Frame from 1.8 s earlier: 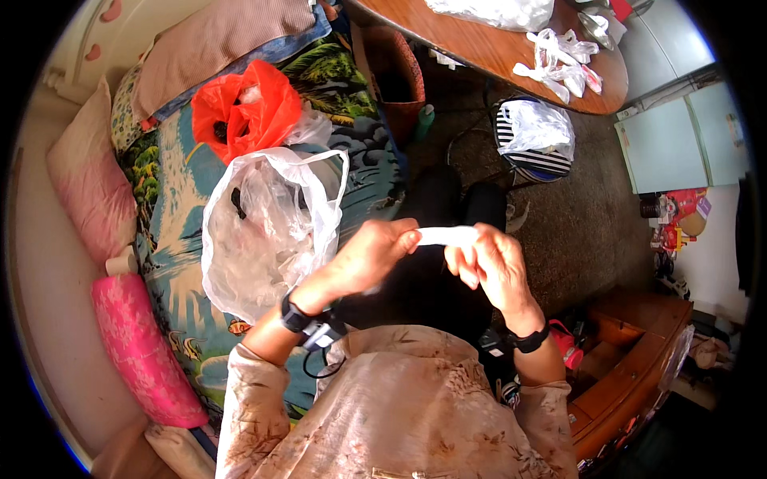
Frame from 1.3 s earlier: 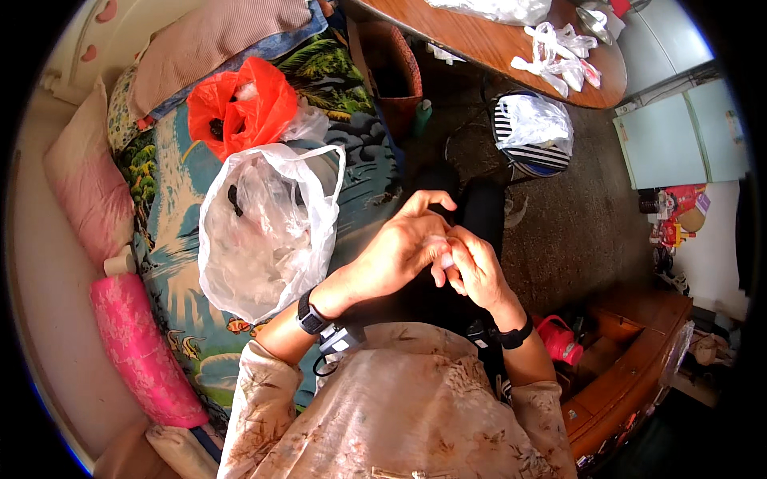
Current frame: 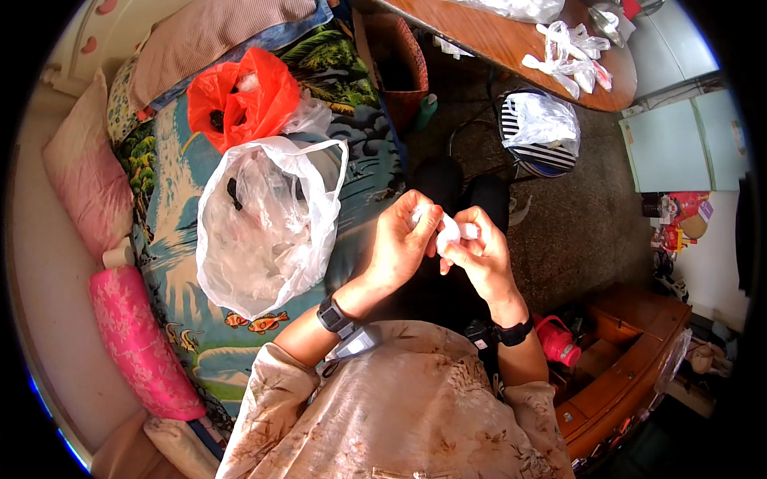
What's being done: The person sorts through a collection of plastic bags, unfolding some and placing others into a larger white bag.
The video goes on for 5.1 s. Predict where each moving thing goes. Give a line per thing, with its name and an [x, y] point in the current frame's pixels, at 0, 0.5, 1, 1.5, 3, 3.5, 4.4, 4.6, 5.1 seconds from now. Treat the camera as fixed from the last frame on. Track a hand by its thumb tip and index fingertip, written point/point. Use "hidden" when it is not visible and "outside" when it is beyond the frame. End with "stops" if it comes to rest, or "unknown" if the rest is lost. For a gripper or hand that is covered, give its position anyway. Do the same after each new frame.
small translucent white plastic bag: [447, 231] [449, 234] [439, 202] [441, 196] [455, 227] [461, 203] [465, 180] [453, 171] outside
left hand: [438, 202]/[435, 215] [440, 213]/[434, 225] [444, 241]/[444, 214] [443, 231]/[443, 214] [443, 244]/[440, 242] [442, 228]/[453, 211] [431, 192]/[433, 184] [410, 177]/[415, 173] [307, 194]/[314, 177]
right hand: [451, 234]/[452, 224] [452, 235]/[446, 217] [458, 216]/[464, 202] [449, 217]/[457, 211] [473, 249]/[470, 238] [475, 222]/[465, 198] [490, 178]/[495, 176] [486, 165]/[491, 166] outside

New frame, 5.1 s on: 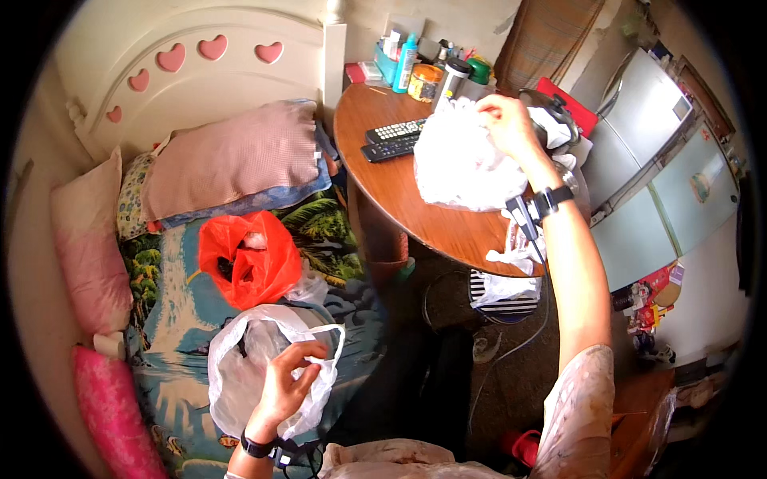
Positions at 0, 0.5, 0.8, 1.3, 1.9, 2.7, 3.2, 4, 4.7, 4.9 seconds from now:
small translucent white plastic bag: [477, 116] hidden hidden hidden hidden hidden [429, 304] hidden hidden hidden
large white plastic bag with handles: [266, 365] [266, 365] [271, 371] [274, 368] [259, 395] [269, 396] [271, 354] [289, 349] stops
large clear bag stuffed with white bags: [467, 158] [467, 158] [467, 158] [467, 158] [467, 158] [467, 158] [467, 158] [483, 156] [468, 176] [466, 172]
left hand: [316, 364]/[322, 352] [243, 380]/[245, 370] [269, 395]/[253, 368] [262, 399]/[249, 380] [311, 415]/[309, 412] [328, 417]/[322, 416] [321, 377]/[310, 366] [466, 87]/[473, 100] [465, 90]/[474, 101] [448, 87]/[456, 96]
right hand: [484, 115]/[481, 110] [365, 313]/[355, 304] [307, 375]/[283, 354] [343, 376]/[338, 371] [416, 322]/[413, 322] [400, 320]/[403, 323] [446, 277]/[444, 274] [445, 172]/[441, 165] [462, 175]/[456, 152] [481, 150]/[467, 125]

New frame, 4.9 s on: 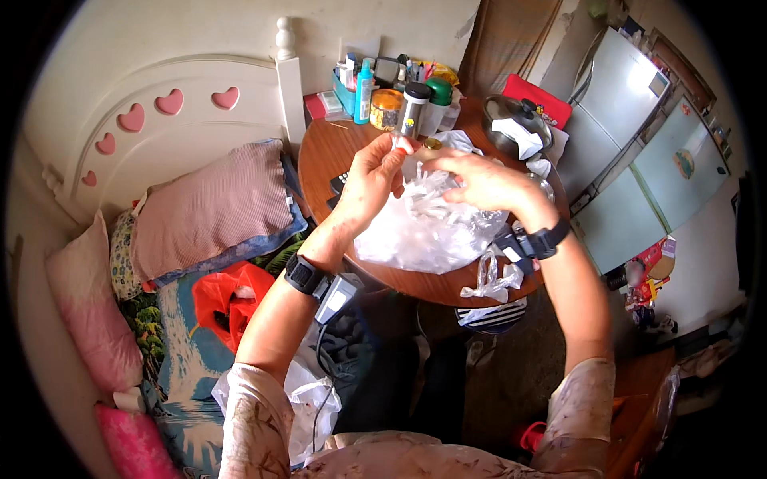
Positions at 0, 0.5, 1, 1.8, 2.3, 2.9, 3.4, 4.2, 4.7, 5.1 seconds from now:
small clear plastic bag: hidden hidden hidden hidden hidden [284, 425] [358, 409] [421, 390] [429, 408] [423, 415]
large white plastic bag with handles: [291, 405] [291, 405] [291, 405] [282, 401] [283, 407] [271, 410] stops
large clear bag stuffed with white bags: [431, 216] [437, 193] [432, 198] [428, 273] stops
left hand: [400, 143]/[410, 149] [397, 140]/[405, 137] [391, 167]/[383, 136] [285, 426]/[272, 409] [269, 419]/[260, 409] [265, 423]/[275, 418] [363, 430]/[333, 383] [395, 373]/[398, 367] [420, 398]/[416, 380] [421, 395]/[420, 389]
right hand: [445, 195]/[428, 169] [495, 174]/[495, 169] outside outside [313, 419]/[305, 411] [291, 432]/[278, 410] [377, 404]/[372, 408] [480, 392]/[470, 402] [450, 397]/[458, 373] [461, 388]/[460, 371]

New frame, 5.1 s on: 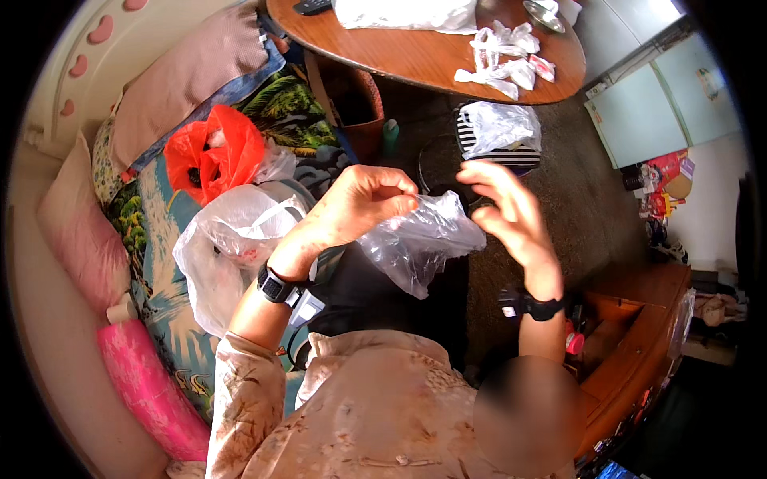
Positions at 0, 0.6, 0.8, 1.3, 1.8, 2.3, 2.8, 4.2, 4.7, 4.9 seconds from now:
small clear plastic bag: [419, 237] [410, 240] [424, 223] [402, 229] [406, 238] [391, 230] [377, 221] [398, 228] stops
left hand: [416, 203]/[414, 198] [398, 212]/[393, 207] [371, 193]/[372, 194] [400, 167]/[394, 192] [328, 183]/[325, 200] [371, 214]/[374, 219] [351, 212]/[349, 215] [358, 203]/[360, 196] [360, 210]/[359, 214] [362, 221]/[363, 210]
right hand: [471, 197]/[469, 173] [448, 194]/[452, 186] [485, 189]/[488, 195] [433, 189]/[441, 165] [492, 169]/[494, 172] [445, 174]/[446, 178] [412, 225]/[416, 225] [440, 232]/[446, 222] [461, 222]/[452, 220] [449, 222]/[446, 217]

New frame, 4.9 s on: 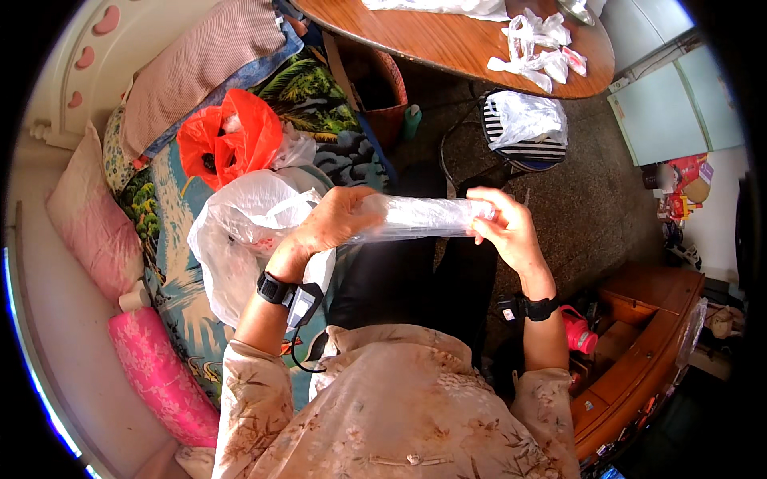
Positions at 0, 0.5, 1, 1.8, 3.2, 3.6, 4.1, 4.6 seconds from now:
small clear plastic bag: [417, 217] [418, 210] [422, 230] [449, 238] [443, 211] [433, 225] [439, 184] [446, 212]
left hand: [383, 213]/[384, 201] [341, 195]/[350, 197] [425, 224]/[420, 222] [429, 229]/[418, 229] [446, 201]/[434, 198] [446, 207]/[441, 195] [447, 224]/[446, 199] [435, 222]/[436, 210]
right hand: [474, 216]/[471, 210] [494, 206]/[487, 224] [467, 240]/[464, 210] [475, 225]/[470, 252] [451, 225]/[450, 212] [455, 224]/[450, 214] [461, 207]/[464, 197] [463, 222]/[472, 214]

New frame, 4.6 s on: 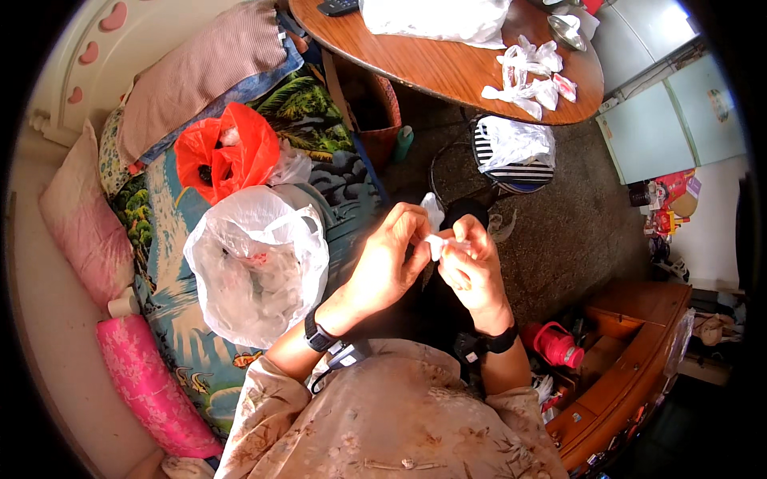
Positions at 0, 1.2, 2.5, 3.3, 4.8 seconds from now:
small clear plastic bag: [435, 234] outside hidden hidden hidden
clear plastic bag with red print: [258, 259] hidden [244, 265] [247, 261] [474, 225]
left hand: [425, 242]/[426, 231] [331, 215]/[327, 187] [211, 272]/[217, 273] [207, 246]/[215, 241] [436, 202]/[432, 154]
right hand: [451, 242]/[460, 235] outside [294, 251]/[282, 253] [295, 205]/[290, 207] [522, 206]/[505, 196]

